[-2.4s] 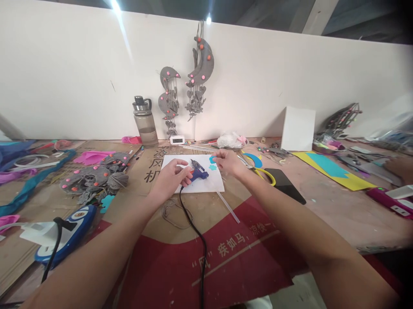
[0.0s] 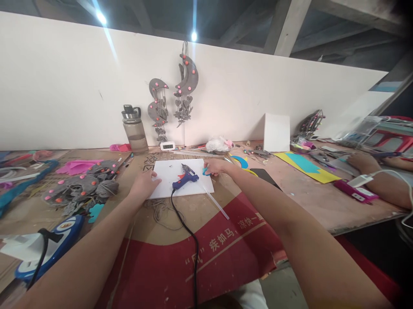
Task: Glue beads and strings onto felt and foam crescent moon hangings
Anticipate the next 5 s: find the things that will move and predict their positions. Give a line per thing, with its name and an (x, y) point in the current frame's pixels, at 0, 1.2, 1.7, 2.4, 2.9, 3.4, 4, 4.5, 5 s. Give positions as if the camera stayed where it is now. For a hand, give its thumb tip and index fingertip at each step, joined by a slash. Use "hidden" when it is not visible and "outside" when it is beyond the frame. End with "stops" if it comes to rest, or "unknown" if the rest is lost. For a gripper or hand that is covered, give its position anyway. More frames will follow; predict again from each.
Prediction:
gray yarn strand: (164, 214) (164, 214) (164, 214) (164, 214) (164, 214) (164, 214) (164, 214) (164, 214) (164, 205)
small blue foam cutout: (205, 172) hidden (221, 169) stops
white work board: (181, 178) (184, 178) (184, 177) (187, 180) (187, 179) (187, 181) (187, 182) (189, 182) (188, 188)
left hand: (159, 179)/(156, 176) (154, 175)/(155, 175) (160, 178)/(158, 180) (164, 179)/(162, 183) stops
right hand: (205, 176)/(205, 170) (209, 164)/(207, 162) (208, 175)/(210, 171) (213, 172)/(213, 171) (214, 172)/(213, 172) (213, 172)/(213, 171) (213, 172)/(213, 171) (213, 172)/(213, 171) (214, 171)/(214, 167)

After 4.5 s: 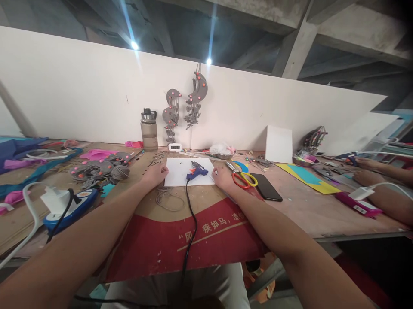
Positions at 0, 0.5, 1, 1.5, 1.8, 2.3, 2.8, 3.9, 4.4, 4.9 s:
gray yarn strand: (168, 199) (168, 187) (168, 172) (170, 169) (180, 156) (205, 170) (192, 183) (239, 159) (160, 182) (174, 175)
right hand: (213, 172)/(214, 172) (214, 171)/(214, 167) (187, 173)/(185, 168) (174, 174)/(173, 181) (201, 150)/(197, 157) (213, 148)/(211, 153) (211, 150)/(209, 153) (271, 136)/(266, 141) (197, 169)/(197, 174) (190, 177)/(193, 179)

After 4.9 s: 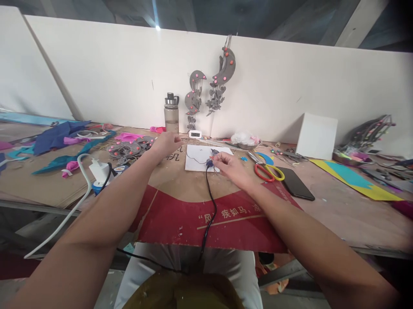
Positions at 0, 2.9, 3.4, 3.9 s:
blue foam crescent moon: (267, 159) (281, 137) (215, 158) (205, 152)
gray yarn strand: (196, 160) (204, 184) (198, 187) (199, 189)
left hand: (183, 144)/(180, 145) (208, 145)/(202, 158) (211, 143)/(214, 141) (203, 138)/(201, 142)
right hand: (212, 163)/(215, 165) (286, 135)/(281, 139) (208, 150)/(209, 155) (227, 142)/(215, 152)

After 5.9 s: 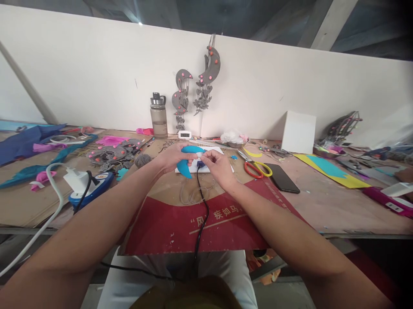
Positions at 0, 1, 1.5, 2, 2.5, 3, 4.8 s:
blue hot glue gun: (201, 162) (201, 162) (201, 162) (201, 162) (201, 162) (201, 162) (211, 147)
blue foam crescent moon: (185, 161) (190, 168) (182, 161) (171, 152) (182, 162) (186, 165) (176, 161)
gray yarn strand: (192, 191) (194, 192) (193, 189) (191, 190) (191, 186) (193, 188) (181, 190)
left hand: (200, 157)/(197, 153) (205, 156)/(203, 160) (196, 153)/(192, 154) (181, 142)/(179, 145) (191, 151)/(192, 153) (199, 155)/(197, 156) (189, 152)/(185, 151)
right hand: (202, 157)/(203, 161) (207, 154)/(208, 159) (203, 158)/(203, 163) (197, 164)/(198, 170) (206, 156)/(207, 161) (204, 161)/(203, 166) (210, 155)/(213, 152)

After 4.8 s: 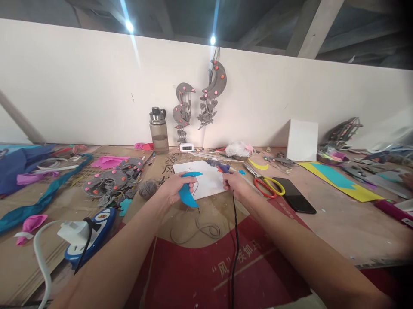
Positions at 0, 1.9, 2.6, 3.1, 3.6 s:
blue hot glue gun: (221, 167) (213, 172) stops
right hand: (220, 177)/(222, 173) (215, 183)/(214, 171) stops

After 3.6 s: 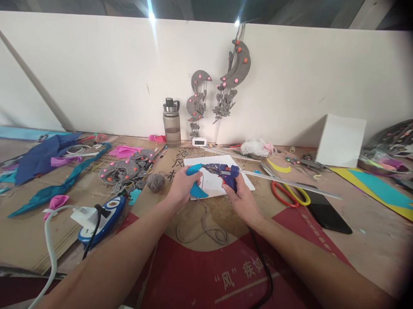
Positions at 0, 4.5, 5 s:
blue hot glue gun: (225, 172) (232, 168) (226, 176)
right hand: (225, 184)/(226, 169) (232, 176)/(230, 176) (230, 178)/(236, 178)

